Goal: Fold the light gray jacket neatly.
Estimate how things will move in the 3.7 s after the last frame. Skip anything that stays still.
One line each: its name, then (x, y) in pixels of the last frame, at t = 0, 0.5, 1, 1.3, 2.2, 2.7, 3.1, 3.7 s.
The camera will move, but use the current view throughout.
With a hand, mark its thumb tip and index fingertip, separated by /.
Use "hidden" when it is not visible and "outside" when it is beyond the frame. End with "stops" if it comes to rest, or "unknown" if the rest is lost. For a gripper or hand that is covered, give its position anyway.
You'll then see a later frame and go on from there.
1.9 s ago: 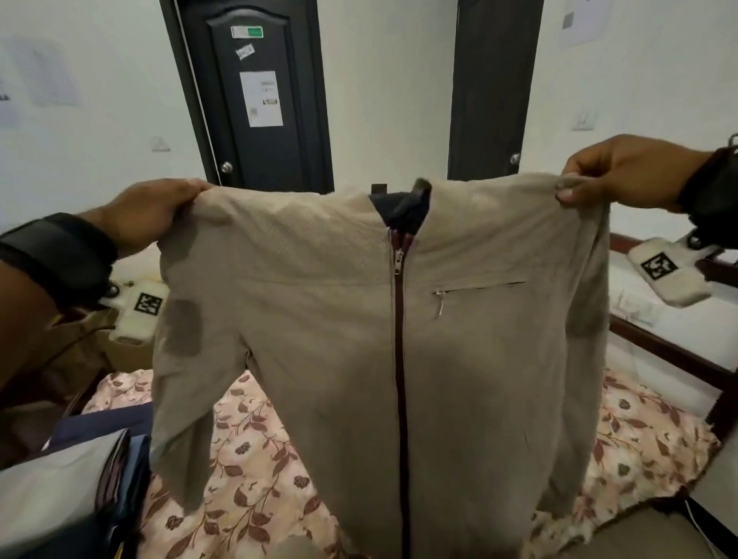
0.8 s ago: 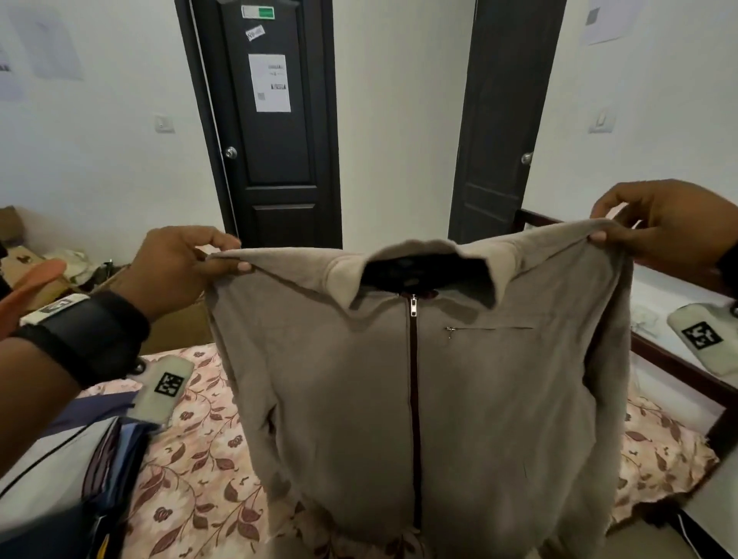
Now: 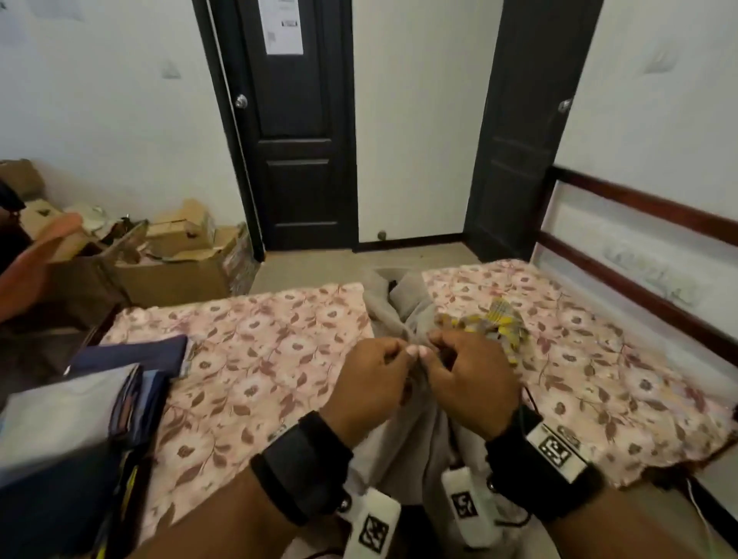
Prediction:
light gray zip jacket: (409, 444) (436, 443) (466, 372) (443, 306) (425, 293) (392, 305) (404, 298) (383, 305)
left hand: (414, 342)/(423, 373) (381, 401)/(355, 367) (423, 200)/(427, 184) (455, 74)/(473, 47) (402, 2)/outside (296, 62)/(298, 46) (327, 58)/(306, 53) (376, 41)/(369, 69)
right hand: (420, 348)/(431, 361) (480, 362)/(470, 361) (571, 245)/(562, 245) (513, 323)/(499, 322) (529, 342)/(513, 331) (639, 216)/(622, 211) (633, 260)/(612, 275) (378, 429)/(393, 429)

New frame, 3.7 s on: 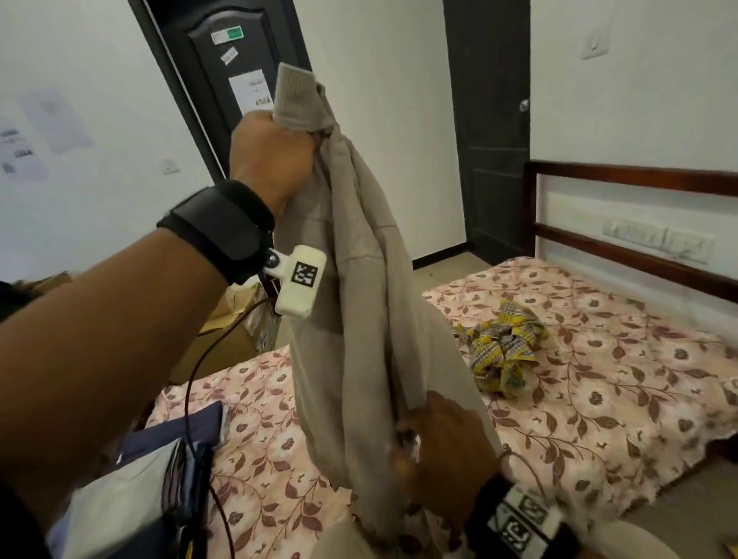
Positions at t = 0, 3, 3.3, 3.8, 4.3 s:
light gray zip jacket: (363, 334) (342, 495) (337, 476) (356, 461) (359, 460)
left hand: (307, 126)/(307, 147) (302, 551)/(272, 545) (444, 505)/(406, 448) (343, 376)/(349, 368) (353, 393)/(347, 395)
right hand: (384, 448)/(402, 446) (466, 471)/(473, 469) (429, 414)/(441, 409) (421, 418)/(427, 393) (408, 438)/(398, 417)

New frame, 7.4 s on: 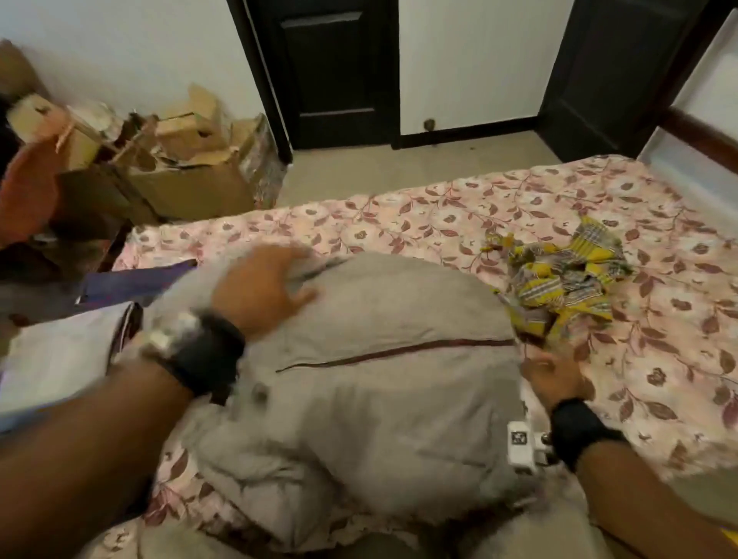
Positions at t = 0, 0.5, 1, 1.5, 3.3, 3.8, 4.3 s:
light gray zip jacket: (369, 375) (360, 385) (356, 413) (358, 410) (366, 424) (369, 448) (353, 445)
left hand: (329, 322)/(312, 292) (307, 475)/(229, 467) (178, 500)/(154, 485) (286, 554)/(231, 483) outside (222, 445)/(201, 455) (216, 442)/(207, 454)
right hand: (511, 362)/(519, 363) (504, 457)/(514, 464) (528, 428)/(550, 447) (507, 443)/(511, 445) (558, 450)/(558, 447) (520, 428)/(543, 423) (503, 391)/(514, 399)

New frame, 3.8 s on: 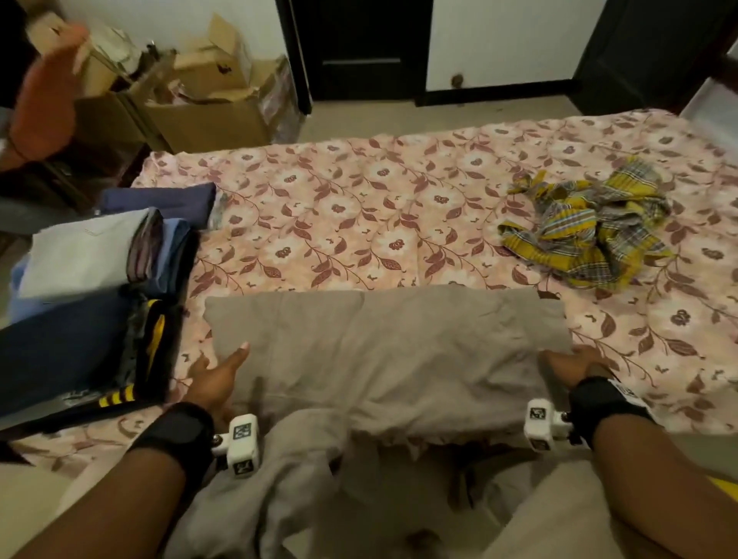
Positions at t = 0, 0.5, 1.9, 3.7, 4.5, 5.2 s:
light gray zip jacket: (386, 357) (369, 356) (374, 352) (388, 368) (396, 375) (388, 385)
left hand: (243, 339)/(219, 355) (234, 343)/(224, 359) (319, 348)/(301, 308) (286, 423)/(283, 440) (295, 422)/(309, 432) (328, 392)/(339, 408)
right hand: (540, 349)/(562, 349) (525, 313)/(534, 326) (450, 322)/(478, 292) (344, 418)/(369, 436) (292, 475)/(308, 471) (372, 377)/(371, 371)

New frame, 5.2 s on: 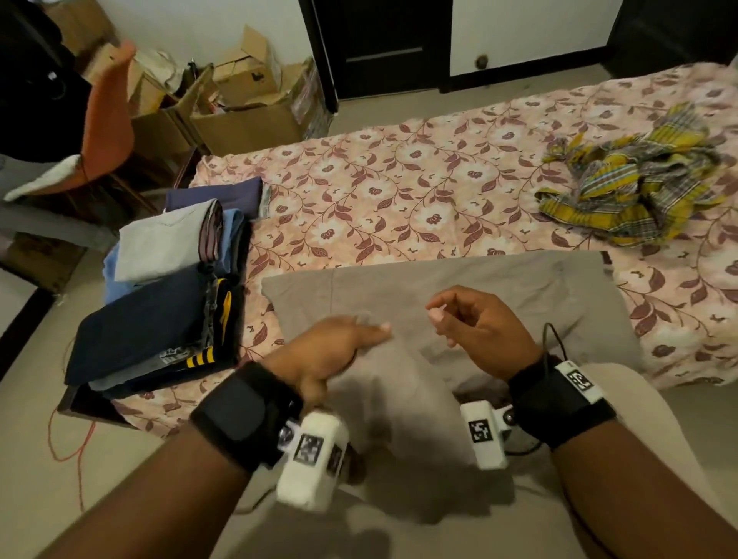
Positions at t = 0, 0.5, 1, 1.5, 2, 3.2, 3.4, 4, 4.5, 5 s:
left hand: (392, 323)/(401, 341) (384, 309)/(390, 330) (400, 344)/(392, 346) (401, 339)/(391, 335) (353, 314)/(347, 332) (439, 391)/(448, 385) (421, 386)/(428, 375) (395, 318)/(384, 298) (453, 369)/(445, 323) (325, 287)/(323, 260)
right hand: (430, 309)/(427, 308) (491, 344)/(516, 366) (426, 367)/(442, 371) (617, 255)/(612, 269) (586, 266)/(601, 250) (640, 310)/(651, 284) (641, 337)/(636, 330) (578, 295)/(590, 299) (487, 357)/(488, 315) (549, 253)/(556, 239)

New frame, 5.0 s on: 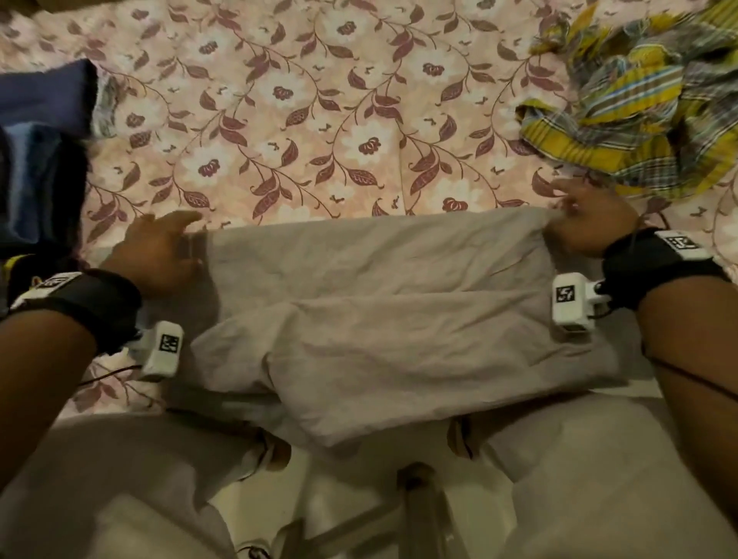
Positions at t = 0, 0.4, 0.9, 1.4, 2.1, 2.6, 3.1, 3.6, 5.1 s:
light gray zip jacket: (369, 311) (365, 295) (364, 278) (361, 282) (371, 288) (343, 310) (344, 316) (348, 316) (367, 331)
left hand: (200, 265)/(196, 219) (162, 260)/(154, 243) (360, 324)/(347, 272) (354, 365)/(321, 273) (288, 349)/(236, 318) (245, 404)/(246, 407) (149, 409)/(210, 400) (201, 383)/(224, 368) (169, 433)/(214, 420)
right hand: (533, 217)/(542, 187) (550, 205)/(567, 198) (450, 250)/(470, 207) (500, 299)/(533, 241) (469, 321)/(491, 244) (295, 457)/(312, 415) (274, 421)/(289, 421) (301, 452)/(306, 442) (247, 527)/(248, 501)

